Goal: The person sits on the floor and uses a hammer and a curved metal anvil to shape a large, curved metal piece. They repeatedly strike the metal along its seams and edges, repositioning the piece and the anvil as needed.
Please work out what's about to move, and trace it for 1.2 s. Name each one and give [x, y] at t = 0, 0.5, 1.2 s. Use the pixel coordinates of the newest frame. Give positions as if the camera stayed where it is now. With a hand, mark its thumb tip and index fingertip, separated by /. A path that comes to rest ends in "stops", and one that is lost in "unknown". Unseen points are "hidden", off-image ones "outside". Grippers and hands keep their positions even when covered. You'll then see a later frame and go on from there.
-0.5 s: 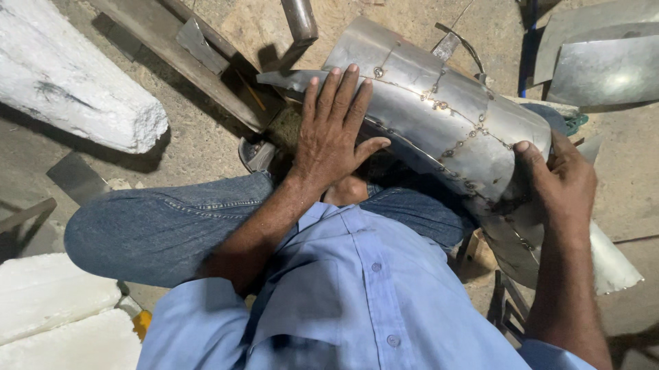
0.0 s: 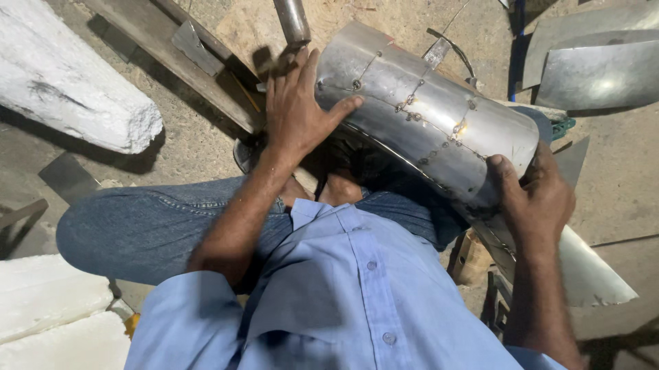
large curved welded metal piece: [432, 128] [420, 157] [321, 30]
left hand: [356, 103]/[315, 52] [306, 112]/[271, 73] outside/[282, 23]
right hand: [496, 159]/[526, 138] [533, 180]/[547, 154] outside

